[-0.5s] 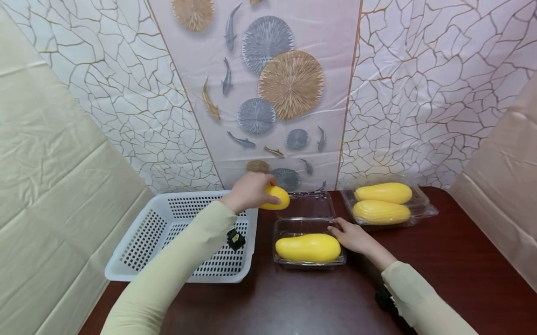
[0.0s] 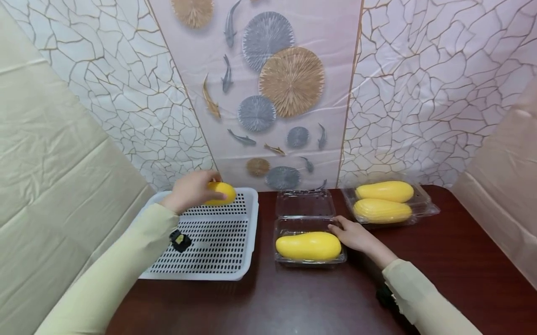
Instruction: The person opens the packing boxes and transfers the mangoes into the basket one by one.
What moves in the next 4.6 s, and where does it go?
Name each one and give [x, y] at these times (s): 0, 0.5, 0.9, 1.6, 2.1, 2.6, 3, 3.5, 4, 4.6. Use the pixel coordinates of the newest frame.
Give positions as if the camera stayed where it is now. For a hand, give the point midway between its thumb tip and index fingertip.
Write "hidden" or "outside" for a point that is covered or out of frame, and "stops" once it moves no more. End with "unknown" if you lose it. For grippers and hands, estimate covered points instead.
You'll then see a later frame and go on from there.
small yellow mango: [215, 194] [178, 197] [174, 205] [172, 220] [170, 224] [168, 225] stops
left hand: [230, 190] [193, 192] [186, 198] [183, 215] [181, 218] [177, 220] [176, 221] [173, 221] [170, 222] [172, 214]

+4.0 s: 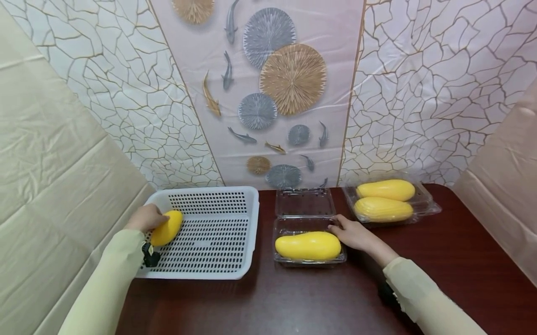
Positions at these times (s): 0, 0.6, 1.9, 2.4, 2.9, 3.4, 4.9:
small yellow mango: [167, 228] [169, 228] [201, 231] stops
left hand: [171, 221] [172, 213] [236, 192] [265, 187] [291, 194] [318, 216] [330, 247]

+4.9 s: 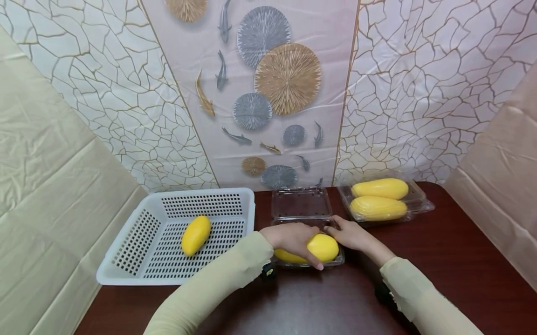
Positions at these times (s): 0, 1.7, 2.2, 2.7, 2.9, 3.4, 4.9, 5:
long yellow mango: [307, 249] [312, 220] [282, 201] [246, 197] [232, 195] [202, 196] [164, 224] [165, 226]
left hand: [327, 248] [326, 222] [297, 201] [261, 197] [249, 195] [219, 195] [182, 220] [181, 220]

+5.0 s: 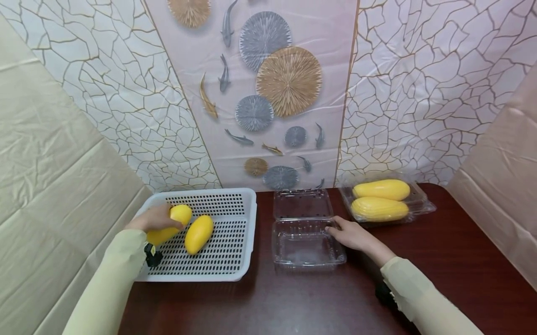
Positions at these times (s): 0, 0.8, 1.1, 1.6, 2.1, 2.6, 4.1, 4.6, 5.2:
long yellow mango: [169, 225] [168, 227] [167, 226] [170, 227] [175, 233] [178, 234] [179, 227] stops
left hand: [185, 219] [183, 220] [183, 217] [188, 217] [192, 215] [198, 215] [210, 231] [207, 228] [222, 199]

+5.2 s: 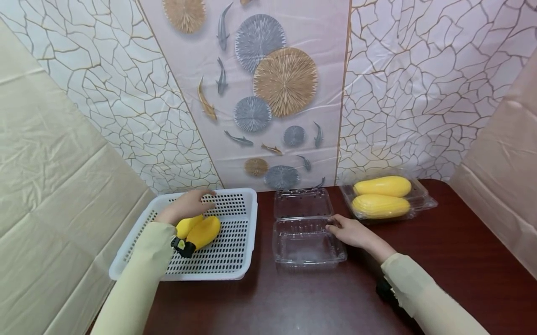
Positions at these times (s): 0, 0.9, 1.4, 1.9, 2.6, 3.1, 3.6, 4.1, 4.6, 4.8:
open clear plastic clamshell box: [307, 228] [307, 228] [307, 228] [306, 228] [295, 229] [288, 229] [285, 219] stops
left hand: [223, 200] [294, 191] [296, 207] [284, 212] [273, 219] [276, 215] [298, 199] [336, 192] [361, 206] [364, 207]
right hand: [333, 222] [333, 222] [333, 221] [331, 222] [320, 220] [316, 216] [327, 199] [365, 180] [413, 177] [421, 182]

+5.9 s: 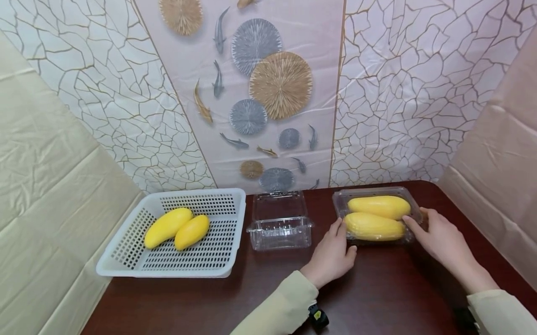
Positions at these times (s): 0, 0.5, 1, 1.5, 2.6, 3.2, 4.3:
right hand: [417, 213] [414, 221] [415, 221] [416, 220] [366, 230] [355, 233] [353, 230]

